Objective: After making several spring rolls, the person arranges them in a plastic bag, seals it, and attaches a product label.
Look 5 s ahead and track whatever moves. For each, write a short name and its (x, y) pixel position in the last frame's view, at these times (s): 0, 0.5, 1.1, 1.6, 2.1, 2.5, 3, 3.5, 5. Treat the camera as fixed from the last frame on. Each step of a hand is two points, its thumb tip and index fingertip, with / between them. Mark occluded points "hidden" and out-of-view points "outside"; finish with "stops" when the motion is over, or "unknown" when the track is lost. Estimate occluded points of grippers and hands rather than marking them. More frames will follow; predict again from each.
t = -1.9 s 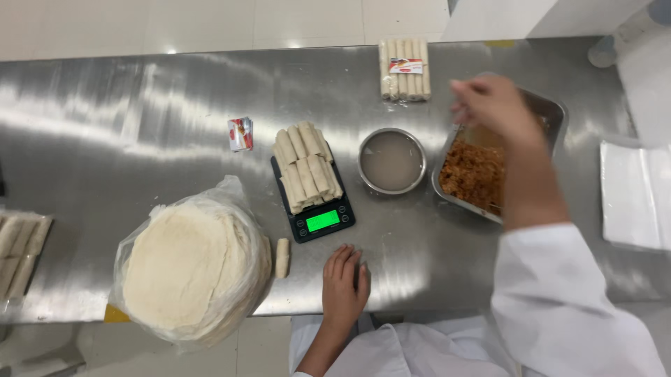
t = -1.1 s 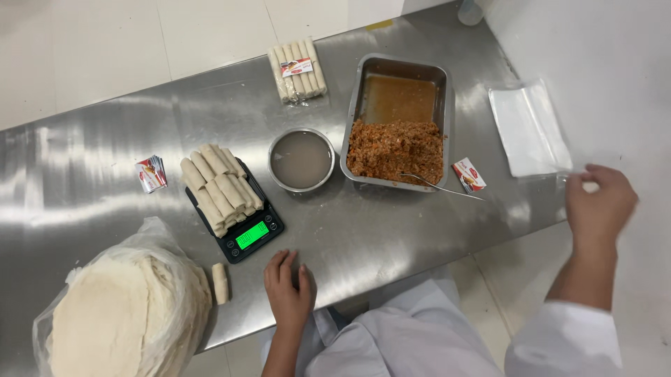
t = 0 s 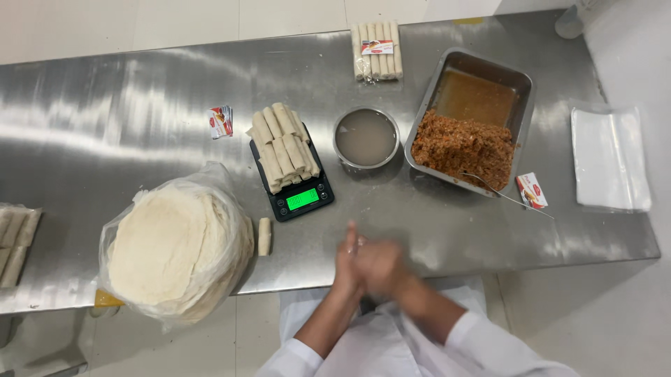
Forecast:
clear plastic bag: (362, 257) (375, 257) (371, 238) (375, 271) (381, 270) (374, 266) (370, 266) (358, 252) (316, 237)
bunch of spring rolls: (288, 159) (288, 159) (288, 159) (288, 159) (288, 159) (288, 159) (288, 159) (288, 159) (390, 193)
left hand: (349, 225)/(362, 251) (365, 216)/(361, 239) (375, 246)/(368, 241) (369, 271)/(357, 266) (380, 282)/(373, 269) (397, 309)/(399, 267) (410, 316)/(420, 290) (414, 329)/(423, 266) (381, 200)/(364, 189)
right hand: (351, 262)/(364, 268) (368, 224)/(374, 239) (387, 231)/(385, 230) (405, 271)/(376, 270) (381, 269)/(370, 268) (373, 283)/(363, 264) (342, 307)/(338, 281) (390, 252)/(354, 231) (398, 200)/(410, 187)

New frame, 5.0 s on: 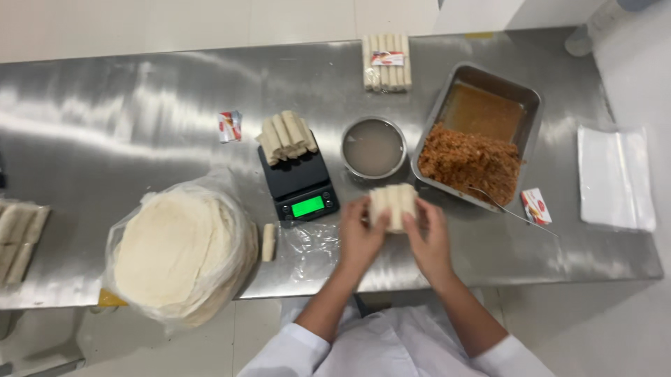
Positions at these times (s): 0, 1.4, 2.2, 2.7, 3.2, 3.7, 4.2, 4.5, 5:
bunch of spring rolls: (393, 206) (397, 257) (379, 267) (375, 258) (377, 254) (384, 258) (384, 252) (385, 255) (397, 255)
left hand: (385, 213)/(368, 201) (395, 264)/(398, 251) (401, 263)/(398, 243) (399, 251)/(395, 250) (393, 247)/(392, 231) (407, 262)/(401, 258) (405, 246)/(398, 243) (402, 260)/(392, 263) (397, 246)/(405, 246)
right hand: (402, 214)/(413, 201) (394, 278)/(407, 251) (408, 266)/(413, 246) (410, 262)/(410, 248) (437, 244)/(444, 227) (406, 270)/(405, 261) (421, 251)/(422, 237) (409, 264)/(412, 246) (400, 283)/(412, 238)

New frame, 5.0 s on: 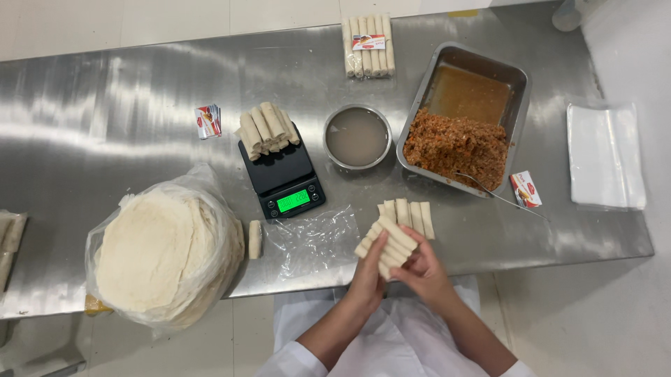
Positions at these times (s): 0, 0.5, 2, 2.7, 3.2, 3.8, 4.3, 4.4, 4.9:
clear plastic bag: (312, 242) (298, 248) (371, 257) (353, 259) (350, 255) (355, 250) (359, 248) (359, 248) (353, 246)
bunch of spring rolls: (387, 246) (391, 233) (357, 235) (340, 242) (336, 239) (338, 230) stops
single spring roll: hidden hidden hidden hidden hidden hidden hidden (418, 226) (389, 285)
left hand: (387, 237)/(396, 236) (345, 234)/(344, 231) (359, 300)/(368, 298) (314, 266)/(321, 270) (376, 291)/(383, 294) (325, 240)/(309, 259) (416, 226)/(417, 213) (419, 236)/(424, 218) (363, 294)/(357, 311)
right hand: (391, 274)/(403, 228) (394, 259)/(403, 218) (354, 262)/(375, 221) (363, 265)/(369, 236) (366, 287)/(369, 242) (360, 282)/(349, 263) (429, 264)/(425, 255) (425, 250)/(431, 231) (401, 294)/(394, 281)

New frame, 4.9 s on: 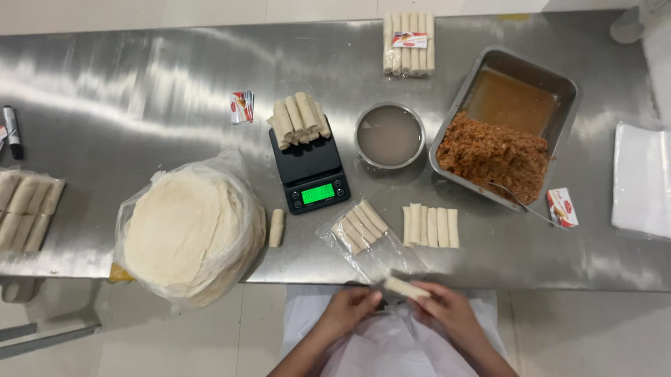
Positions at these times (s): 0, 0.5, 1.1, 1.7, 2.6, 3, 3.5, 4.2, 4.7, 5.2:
bunch of spring rolls: (431, 226) (431, 226) (431, 226) (431, 226) (423, 226) (406, 240) (386, 244) (391, 253) (387, 251) (387, 245)
single spring roll: (407, 289) (362, 271) (343, 248) (335, 248) (340, 252) stops
left hand: (380, 294)/(372, 311) (388, 294)/(389, 295) (384, 290)/(376, 298) (363, 271)/(380, 245) (417, 233)/(412, 213) (412, 249)/(412, 234) (390, 223)/(399, 221) (415, 260)/(417, 245) (409, 245)/(407, 233) (410, 249)/(403, 239)
right hand: (419, 300)/(412, 285) (385, 293)/(371, 270) (373, 279)/(359, 265) (386, 260)/(392, 234) (439, 244)/(450, 222) (407, 265)/(423, 237) (443, 240)/(445, 224) (410, 271)/(407, 256) (433, 244)/(435, 231) (418, 257)/(417, 240)

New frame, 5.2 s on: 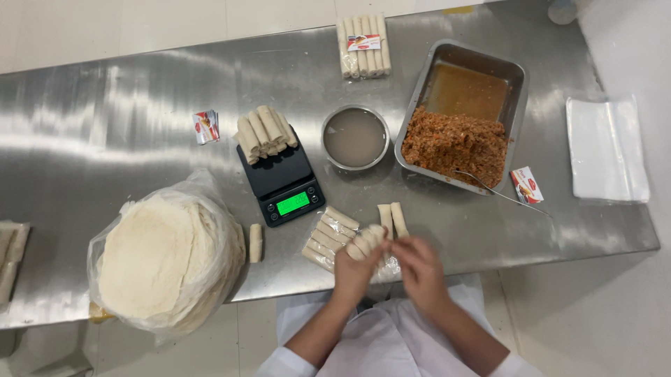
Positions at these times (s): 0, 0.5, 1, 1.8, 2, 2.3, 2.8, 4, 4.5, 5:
clear plastic bag: (348, 247) (348, 247) (348, 247) (348, 247) (348, 247) (359, 252) (352, 255) (334, 250) (346, 250) (367, 236)
bunch of spring rolls: (329, 238) (329, 238) (329, 238) (329, 238) (329, 238) (329, 238) (329, 238) (311, 235) (326, 233) (352, 212)
bunch of spring rolls: (366, 244) (364, 254) (384, 261) (413, 271) (440, 264) (410, 282) (376, 286) (355, 257) (361, 256) (380, 242)
single spring roll: (318, 259) (318, 259) (318, 259) (318, 259) (318, 259) hidden hidden (297, 256) (308, 252) (331, 224)
single spring roll: (386, 221) (386, 221) (386, 221) (386, 221) (386, 221) (386, 221) (386, 221) (386, 221) (384, 225) (414, 241)
left hand: (387, 245)/(380, 236) (383, 246)/(378, 243) (399, 256)/(396, 256) (410, 257)/(422, 253) (436, 303)/(439, 299) (345, 242)/(345, 216) (336, 244)/(333, 218) (350, 264)/(347, 236) (372, 285)/(382, 258) (380, 269)/(395, 246)
right hand: (396, 251)/(393, 235) (397, 250)/(395, 232) (412, 262)/(405, 243) (420, 297)/(423, 253) (447, 286)/(451, 249) (422, 297)/(414, 263) (388, 297)/(390, 259) (360, 275)/(367, 238) (392, 236)/(396, 236) (415, 253)/(423, 236)

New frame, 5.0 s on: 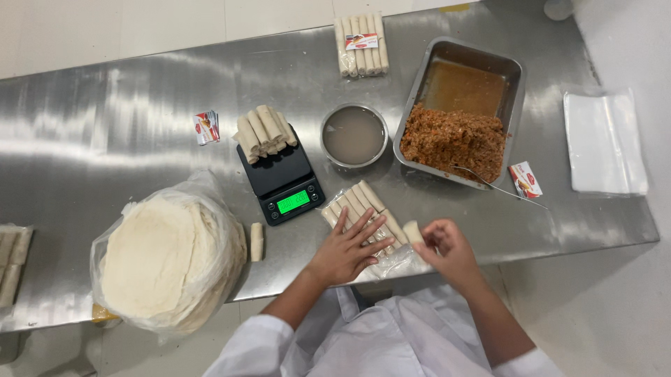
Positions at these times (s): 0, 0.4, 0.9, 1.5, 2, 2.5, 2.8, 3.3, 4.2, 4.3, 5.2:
clear plastic bag: (367, 228) (369, 228) (370, 228) (370, 230) (371, 232) (367, 233) (370, 235) (356, 243) stops
bunch of spring rolls: (352, 206) (353, 208) (353, 208) (353, 208) (353, 212) (347, 214) (344, 216) (329, 236) stops
bunch of spring rolls: (381, 237) (381, 234) (381, 234) (381, 234) (384, 237) (382, 237) (382, 236) (369, 241) stops
single spring roll: (331, 219) (334, 223) (334, 223) (334, 223) hidden hidden hidden (319, 260) stops
single spring roll: (414, 235) (423, 273) (379, 275) (363, 255) (366, 260) (368, 262) (371, 262) (374, 268) hidden hidden hidden
red and white product label: (525, 180) (525, 180) (525, 180) (525, 180) (525, 180) (525, 180) (525, 180) (525, 180) (525, 180) (525, 180) (547, 175)
left hand: (381, 263)/(396, 240) (383, 274)/(374, 276) (383, 280)/(380, 282) (364, 259)/(361, 248) (357, 246)/(349, 221) (367, 256)/(371, 228) (370, 258)/(380, 237) (372, 261)/(381, 235) (384, 259)/(380, 226) (386, 261)/(383, 227) (386, 248)/(376, 215)
right hand: (415, 248)/(424, 230) (430, 280)/(435, 275) (395, 296)/(384, 274) (392, 276)/(407, 266) (392, 261)/(386, 262) (411, 262)/(404, 252) (427, 254)/(413, 244) (397, 247)/(391, 244) (414, 234)/(400, 242) (414, 234)/(401, 241) (547, 183)/(555, 182)

